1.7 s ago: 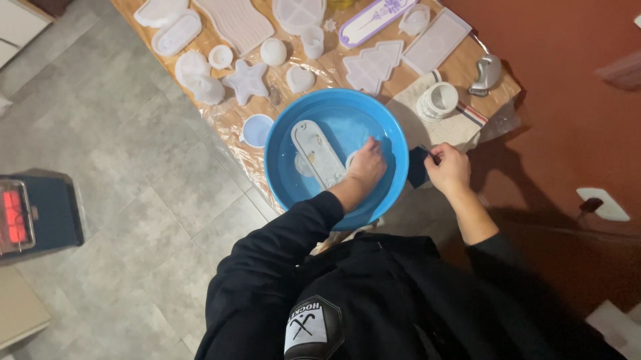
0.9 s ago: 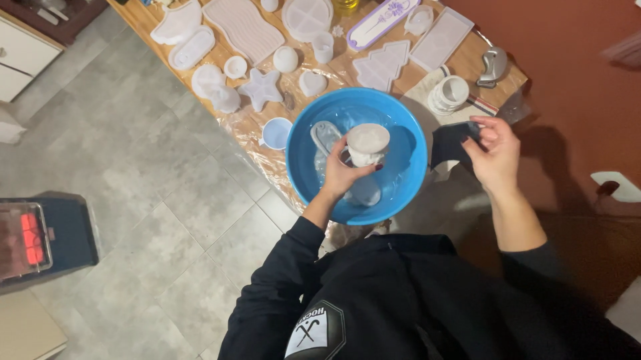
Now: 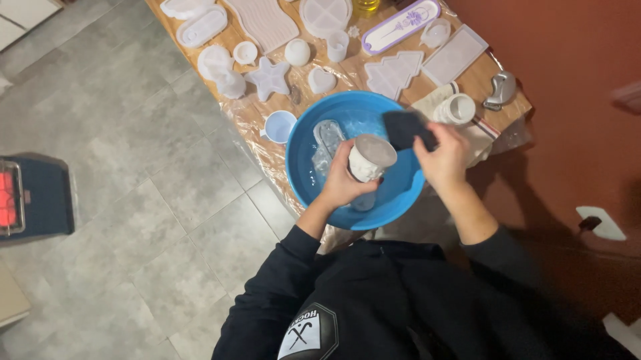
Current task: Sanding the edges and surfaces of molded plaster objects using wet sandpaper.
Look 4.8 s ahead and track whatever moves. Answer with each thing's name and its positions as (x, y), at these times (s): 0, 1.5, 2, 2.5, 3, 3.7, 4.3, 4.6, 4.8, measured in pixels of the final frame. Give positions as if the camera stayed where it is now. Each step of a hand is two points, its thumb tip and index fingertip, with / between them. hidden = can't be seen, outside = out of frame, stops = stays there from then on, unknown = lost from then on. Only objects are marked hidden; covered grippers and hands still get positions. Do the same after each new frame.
white embossed plaster cup: (371, 159) (369, 164) (365, 162) (359, 167) (361, 156) (363, 149) (355, 136) (362, 138) (358, 132)
black sandpaper piece with tan backing: (408, 130) (376, 146) (373, 146) (361, 152) (376, 141) (374, 138) (391, 142) (387, 140) (385, 137)
left hand: (379, 181)/(363, 140) (372, 189)/(366, 142) (364, 186)/(367, 144) (352, 189)/(371, 149) (358, 185)/(367, 140) (364, 179)/(361, 134) (367, 162)/(350, 121) (372, 159)/(353, 119) (373, 155)/(349, 116)
right hand: (417, 138)/(428, 121) (392, 158)/(365, 137) (382, 155)/(360, 139) (381, 167)/(356, 151) (390, 155)/(371, 135) (392, 148)/(375, 130) (397, 148)/(392, 136) (398, 148)/(390, 130) (393, 152)/(387, 133)

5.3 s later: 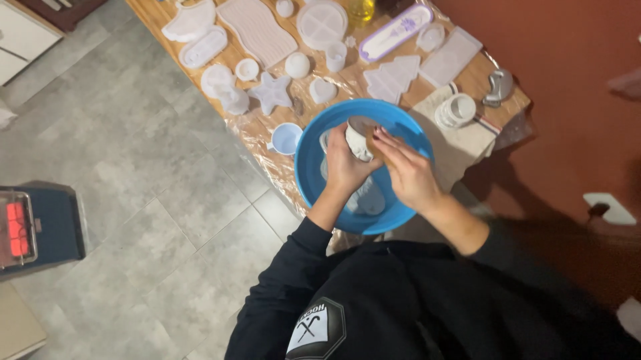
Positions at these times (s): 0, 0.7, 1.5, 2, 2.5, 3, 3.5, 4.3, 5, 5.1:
white embossed plaster cup: (362, 139) (370, 161) (365, 161) (370, 159) (380, 167) (376, 166) (375, 172) (378, 161) (373, 157) (368, 149)
black sandpaper piece with tan backing: (375, 144) (369, 138) (368, 154) (400, 162) (382, 144) (373, 165) (374, 161) (394, 146) (390, 143) (393, 141)
left hand: (379, 157)/(350, 123) (384, 179)/(369, 137) (379, 182)/(370, 140) (379, 186)/(373, 142) (382, 193)/(382, 147) (382, 192)/(385, 151) (382, 193)/(387, 147) (380, 189)/(380, 143) (381, 180)/(370, 139) (380, 174)/(364, 135)
right hand: (393, 157)/(380, 137) (389, 162)/(367, 144) (399, 173)/(371, 158) (416, 176)/(393, 161) (403, 163)/(379, 148) (394, 176)/(372, 168) (403, 166)/(374, 158) (413, 164)/(389, 145) (404, 156)/(388, 139) (407, 160)/(390, 141)

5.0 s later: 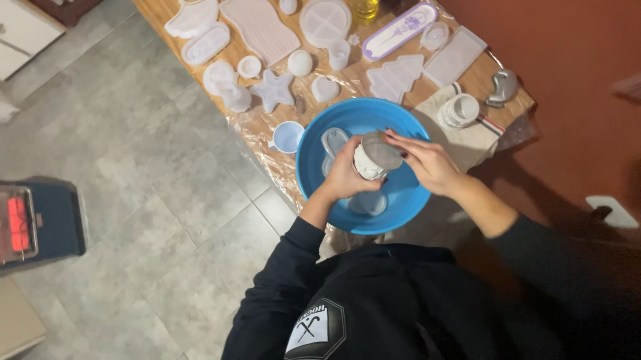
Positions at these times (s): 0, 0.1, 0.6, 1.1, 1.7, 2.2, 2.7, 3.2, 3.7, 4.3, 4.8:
white embossed plaster cup: (376, 156) (370, 148) (370, 150) (376, 164) (372, 158) (373, 168) (371, 158) (374, 171) (376, 164) stops
black sandpaper piece with tan backing: (393, 142) (395, 140) (392, 146) (363, 144) (399, 155) (370, 150) (395, 157) (372, 155) (373, 144) (381, 169) (382, 140)
left hand: (383, 179)/(373, 137) (382, 173)/(367, 134) (382, 170)/(360, 133) (389, 182)/(371, 137) (383, 184)/(373, 138) (381, 188)/(375, 140) (378, 187)/(374, 142) (380, 192)/(381, 147) (379, 192)/(383, 145) (377, 193)/(383, 147) (381, 187)/(374, 143)
right hand: (407, 155)/(391, 138) (409, 160)/(392, 140) (407, 170)/(391, 152) (393, 170)/(370, 152) (417, 174)/(394, 158) (395, 175)/(373, 158) (415, 178)/(391, 160) (397, 161)/(374, 150) (398, 167)/(371, 158) (402, 186)/(376, 169) (409, 160)/(388, 141)

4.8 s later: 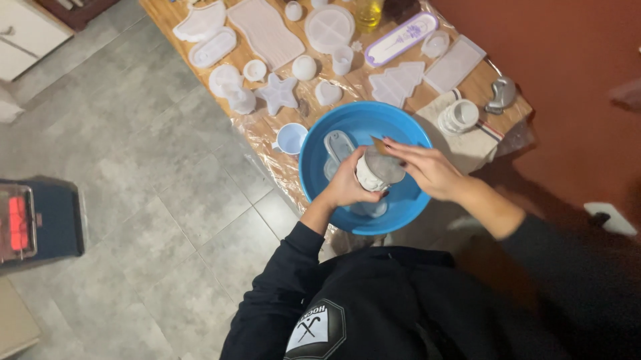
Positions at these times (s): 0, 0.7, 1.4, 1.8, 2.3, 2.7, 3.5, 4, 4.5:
white embossed plaster cup: (379, 169) (372, 156) (374, 164) (381, 174) (371, 167) (376, 170) (373, 168) (377, 174) (369, 173)
black sandpaper piece with tan backing: (384, 147) (389, 152) (394, 160) (389, 155) (374, 172) (418, 130) (387, 160) (388, 163) (390, 174)
left hand: (382, 193)/(375, 149) (385, 174)/(364, 139) (384, 187)/(372, 146) (385, 197)/(379, 151) (377, 197)/(373, 151) (378, 194)/(369, 148) (383, 192)/(376, 156) (377, 195)/(381, 163) (377, 193)/(380, 159)
right hand: (410, 166)/(389, 148) (411, 170)/(398, 149) (413, 180)/(393, 161) (411, 175)/(389, 158) (400, 189)/(375, 172) (434, 133)/(427, 125) (395, 160)/(385, 144) (401, 171)/(378, 154) (411, 184)/(383, 173)

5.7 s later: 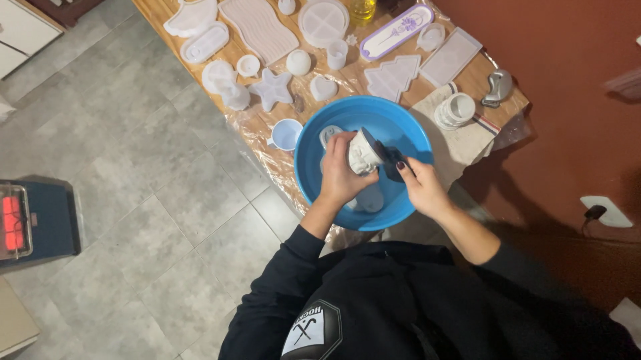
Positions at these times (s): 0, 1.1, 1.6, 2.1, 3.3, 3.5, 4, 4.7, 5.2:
white embossed plaster cup: (365, 152) (359, 159) (352, 161) (345, 154) (368, 163) (367, 157) (359, 157) (367, 162) (366, 159)
black sandpaper piece with tan backing: (390, 160) (388, 153) (368, 158) (466, 142) (446, 161) stops
left hand: (374, 169)/(356, 135) (369, 183)/(359, 142) (365, 182)/(355, 144) (355, 176)/(341, 141) (381, 178)/(362, 149) (381, 173)/(364, 146) (366, 178)/(355, 146) (368, 186)/(364, 148) (366, 186)/(363, 146)
right hand: (400, 168)/(396, 167) (405, 166)/(379, 150) (397, 174)/(370, 162) (479, 146)/(473, 139) (375, 149)/(363, 139) (390, 171)/(376, 150) (378, 153)/(379, 154) (392, 152)/(384, 141) (389, 143)/(383, 148)

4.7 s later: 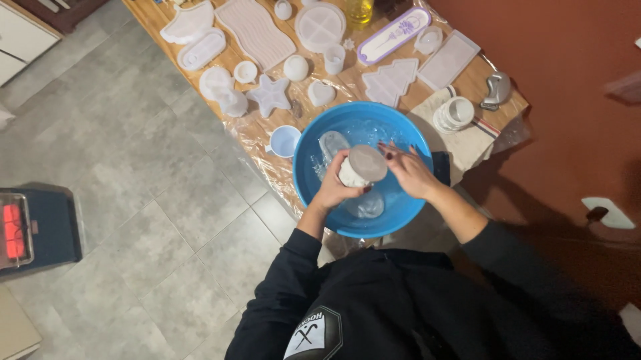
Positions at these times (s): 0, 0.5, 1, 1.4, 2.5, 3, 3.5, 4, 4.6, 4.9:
white embossed plaster cup: (362, 167) (361, 164) (365, 158) (370, 155) (378, 157) (373, 159) (375, 154) (366, 160) (360, 155) (360, 161)
left hand: (364, 191)/(358, 153) (361, 191)/(357, 150) (374, 178)/(361, 142) (380, 175)/(359, 137) (375, 174)/(374, 162) (372, 177)/(379, 157) (377, 175)/(369, 153) (370, 182)/(363, 139) (363, 176)/(356, 134) (360, 184)/(363, 147)
right hand: (386, 156)/(378, 145) (384, 145)/(378, 150) (377, 167)/(366, 142) (397, 154)/(382, 135) (374, 179)/(385, 138) (381, 177)/(379, 141) (373, 176)/(381, 138) (375, 187)/(368, 162) (385, 175)/(374, 165) (393, 165)/(370, 163)

